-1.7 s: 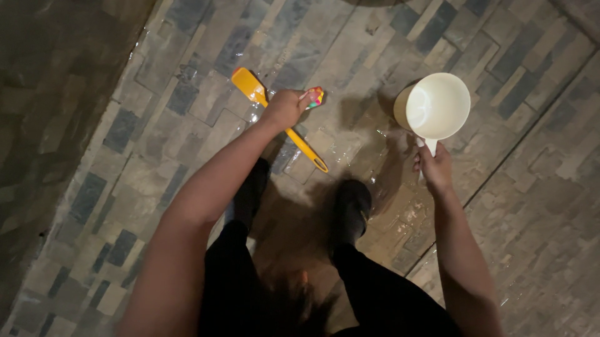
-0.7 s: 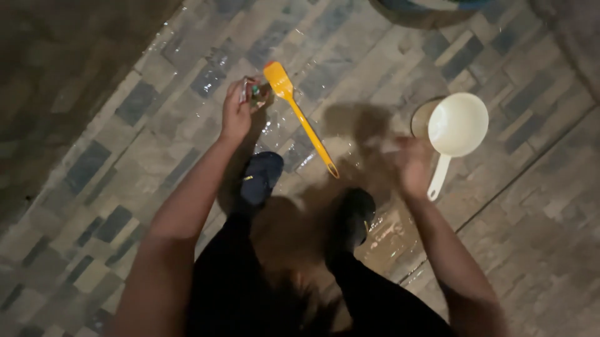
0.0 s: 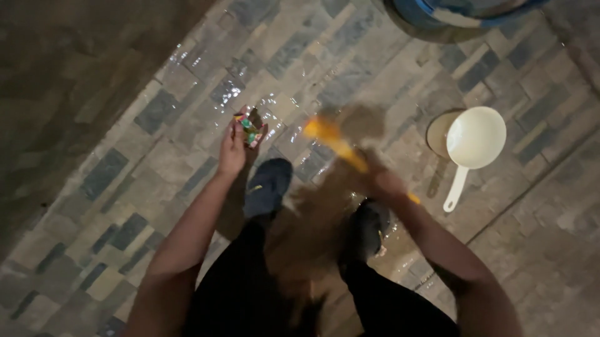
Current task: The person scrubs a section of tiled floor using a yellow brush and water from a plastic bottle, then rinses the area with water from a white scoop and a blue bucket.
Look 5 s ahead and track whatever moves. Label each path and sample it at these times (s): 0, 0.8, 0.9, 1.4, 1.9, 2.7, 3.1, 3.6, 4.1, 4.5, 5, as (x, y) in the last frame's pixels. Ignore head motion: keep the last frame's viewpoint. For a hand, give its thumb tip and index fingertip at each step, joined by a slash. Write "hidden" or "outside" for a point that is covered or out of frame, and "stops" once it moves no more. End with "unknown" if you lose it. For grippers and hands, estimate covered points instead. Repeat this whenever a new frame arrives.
yellow long-handled scrub brush: (356, 161) (355, 153) (398, 114) (392, 121) (319, 153) (272, 99) (295, 77) (294, 107) (316, 120) (318, 149) (364, 142)
small colourful detergent packet: (248, 128) (250, 131) (249, 132) (240, 133) (228, 127) (188, 58) (189, 31) (178, 37) (170, 45) stops
left hand: (239, 123)/(245, 110) (237, 125)/(245, 113) (236, 128)/(244, 116) (227, 130)/(234, 115) (218, 127)/(219, 114) (180, 59)/(176, 46) (172, 35)/(167, 33) (160, 41)/(153, 49) (180, 78)/(166, 78) (221, 104)/(212, 97) (259, 134)/(259, 112)
right hand: (365, 174)/(364, 157) (368, 154)/(375, 150) (386, 141)/(387, 144) (393, 136)/(393, 140) (350, 146)/(352, 141) (314, 106)/(316, 86) (324, 85)/(332, 90) (336, 98)/(344, 94) (348, 107)/(354, 106) (365, 117)/(376, 123) (377, 149)/(387, 149)

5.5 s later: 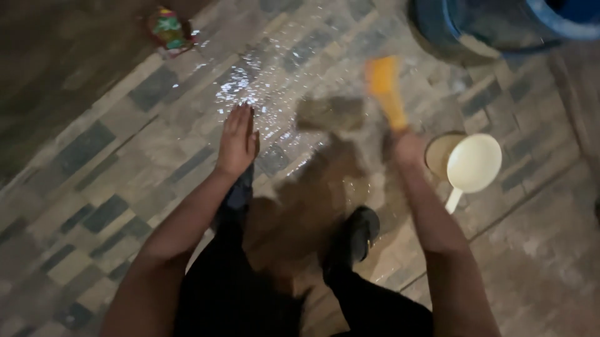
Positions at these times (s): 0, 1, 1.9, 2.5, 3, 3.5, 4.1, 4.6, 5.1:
yellow long-handled scrub brush: (396, 114) (392, 108) (403, 172) (350, 207) (426, 184) (374, 160) (319, 184) (321, 191) (356, 206)
white plastic water scoop: (472, 165) (472, 165) (472, 165) (501, 171) (387, 114) (268, 123) (248, 148) stops
left hand: (251, 131)/(245, 105) (199, 85)/(182, 73) (434, 214)/(429, 207) (485, 197)/(478, 192) (342, 143)/(341, 143) (252, 143)/(254, 156) (208, 133)/(198, 122) (266, 213)/(272, 199) (248, 205)/(249, 190)
right hand: (386, 138)/(390, 141) (390, 131)/(398, 133) (395, 195)/(392, 202) (375, 220)/(372, 226) (420, 196)/(416, 201) (381, 174)/(386, 172) (360, 183)/(366, 181) (348, 192)/(356, 189) (363, 224)/(369, 221)

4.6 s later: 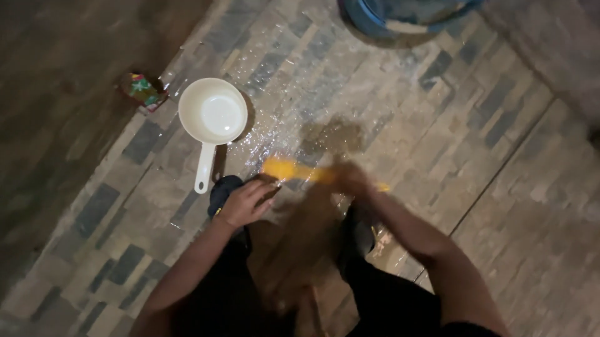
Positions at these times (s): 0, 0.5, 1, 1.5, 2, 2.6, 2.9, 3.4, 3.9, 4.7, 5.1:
yellow long-handled scrub brush: (322, 176) (360, 181) (391, 171) (380, 124) (379, 110) (380, 128) (388, 105) (370, 110) (404, 165) (382, 147) (368, 200)
left hand: (270, 202)/(271, 187) (255, 203)/(252, 190) (254, 202)/(247, 190) (255, 203)/(249, 191) (253, 204)/(247, 192) (258, 201)/(259, 182) (271, 212)/(272, 187) (264, 200)/(254, 175) (267, 214)/(266, 189) (258, 222)/(257, 198) (247, 236)/(239, 208)
right hand: (346, 168)/(353, 163) (372, 195)/(377, 191) (400, 180)/(399, 186) (375, 146)/(384, 150) (377, 137)/(376, 143) (377, 146)/(382, 156) (378, 131)/(387, 140) (367, 139)/(376, 144) (398, 184)/(409, 189) (386, 164)/(400, 166) (386, 218)/(399, 216)

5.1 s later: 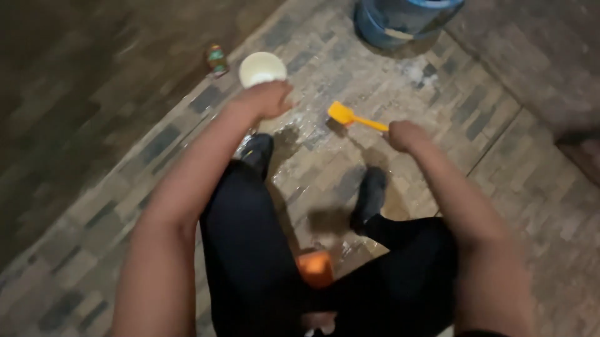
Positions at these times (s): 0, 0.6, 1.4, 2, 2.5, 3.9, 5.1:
yellow long-handled scrub brush: (372, 124) (300, 171) (324, 152) (302, 195) (343, 168) (370, 173) (334, 191)
left hand: (294, 104)/(290, 92) (246, 147)/(236, 133) (246, 137)/(241, 129) (253, 150)/(249, 144) (267, 147)/(266, 135) (291, 148)/(285, 132) (285, 147)/(284, 131)
right hand: (385, 135)/(395, 137) (320, 175)/(326, 176) (332, 165)/(341, 164) (320, 193)/(333, 190) (342, 191)/(350, 194) (368, 194)/(378, 196) (345, 197)/(351, 194)

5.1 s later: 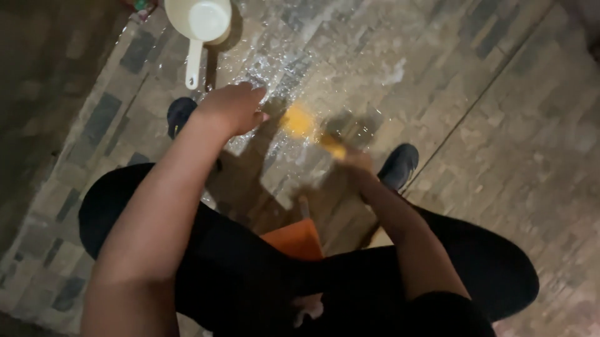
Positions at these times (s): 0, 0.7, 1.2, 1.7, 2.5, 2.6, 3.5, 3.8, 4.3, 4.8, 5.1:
yellow long-handled scrub brush: (333, 147) (323, 120) (329, 131) (324, 124) (295, 144) (298, 167) (290, 154) (372, 119) (531, 80) (355, 80) (400, 45)
white plastic water scoop: (199, 17) (199, 17) (199, 17) (199, 17) (199, 17) (199, 17) (199, 17) (199, 17) (199, 17) (199, 17) outside
left hand: (264, 118)/(260, 94) (265, 119)/(255, 101) (263, 118)/(252, 98) (248, 121)/(249, 107) (201, 122)/(198, 108) (198, 123)/(200, 110) (218, 132)/(213, 116) (238, 155)/(233, 133) (213, 172)/(218, 141) (199, 74)/(163, 56) (215, 53)/(216, 60)
right hand: (346, 153)/(353, 149) (338, 145)/(341, 136) (340, 149)/(348, 147) (327, 146)/(334, 145) (312, 146)/(314, 143) (310, 156)/(312, 150) (301, 166)/(316, 164) (370, 129)/(384, 141) (527, 103)/(516, 121) (359, 99)/(362, 91) (399, 65)/(401, 67)

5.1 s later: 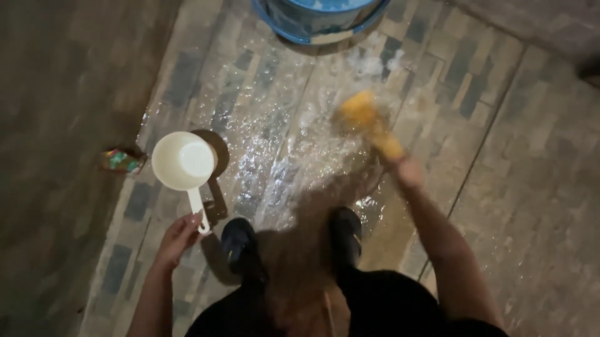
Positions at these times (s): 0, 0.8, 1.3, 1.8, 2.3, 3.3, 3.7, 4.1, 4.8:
yellow long-handled scrub brush: (387, 145) (340, 158) (345, 159) (346, 116) outside outside outside (578, 27) (403, 85)
white plastic water scoop: (184, 163) (244, 92) (249, 79) (253, 42) (253, 42) (253, 42) (253, 42) (253, 42) (220, 40)
blue bucket with clothes inside: (321, 13) (321, 13) (321, 13) outside outside (535, 32) (553, 45) (533, 43) (524, 75)
left hand: (196, 217)/(200, 217) (238, 140)/(242, 149) (237, 121)/(232, 123) outside outside (489, 11)/outside (500, 20)/outside (307, 44)/(309, 13) (248, 111)/(211, 75)
right hand: (391, 166)/(394, 165) (362, 171)/(364, 172) (367, 175)/(372, 172) (354, 134)/(360, 129) (389, 14)/(389, 24) (591, 76)/outside outside (545, 62)/(556, 66) (390, 108)/(392, 114)

